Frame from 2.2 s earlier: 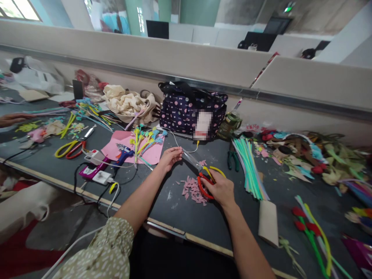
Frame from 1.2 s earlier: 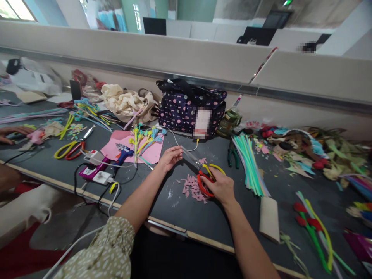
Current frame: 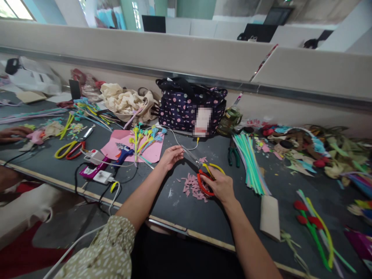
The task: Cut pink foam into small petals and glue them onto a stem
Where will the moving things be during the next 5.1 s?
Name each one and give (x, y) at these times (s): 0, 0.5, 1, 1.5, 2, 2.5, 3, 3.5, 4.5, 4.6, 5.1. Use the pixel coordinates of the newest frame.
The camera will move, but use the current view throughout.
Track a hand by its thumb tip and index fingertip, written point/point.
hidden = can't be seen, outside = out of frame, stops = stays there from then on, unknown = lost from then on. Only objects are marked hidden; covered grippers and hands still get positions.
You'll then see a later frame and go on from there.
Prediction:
red and yellow handled scissors: (201, 168) (200, 168) (200, 169) (202, 167) (203, 166) (205, 165) (208, 166) (209, 166) (208, 165) (208, 165) (204, 168)
small pink foam piece: (182, 150) (181, 151) (182, 152) (180, 148) (185, 149) (179, 148) (192, 171) hidden hidden hidden hidden
small pink foam piece: hidden hidden hidden hidden hidden hidden (198, 162) (198, 162) (196, 160) (192, 152) (184, 149)
left hand: (183, 150)/(181, 148) (183, 151)/(181, 149) (183, 151)/(181, 149) (180, 147)/(179, 146) (184, 151)/(183, 151) (177, 148)/(176, 147) (191, 168)/(193, 168) (191, 160)/(193, 159) (193, 159)/(193, 161) (190, 154)/(189, 155) (186, 149)/(184, 149)
right hand: (203, 176)/(206, 166) (203, 176)/(206, 166) (203, 176)/(206, 167) (204, 175)/(209, 165) (204, 174)/(209, 166) (206, 172)/(211, 164) (209, 170)/(214, 163) (210, 170)/(215, 163) (208, 170)/(214, 163) (208, 170)/(214, 163) (204, 174)/(208, 165)

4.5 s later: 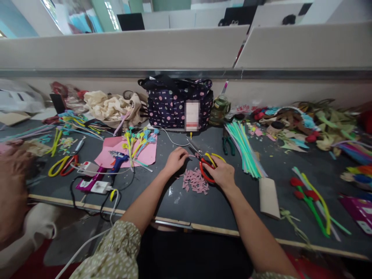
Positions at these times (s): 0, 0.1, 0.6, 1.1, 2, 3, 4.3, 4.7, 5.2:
red and yellow handled scissors: (203, 159) (203, 158) (200, 162) (200, 161) (200, 162) stops
small pink foam piece: (191, 156) (185, 148) (177, 146) stops
left hand: (188, 155)/(188, 157) (185, 150)/(184, 152) (179, 146)/(178, 146) (176, 145)/(175, 145) stops
right hand: (204, 163)/(209, 155) (204, 163)/(209, 155) (201, 168)/(204, 158) (201, 167)/(205, 158) (200, 168)/(203, 158) (201, 167)/(202, 157) (200, 169)/(202, 159) stops

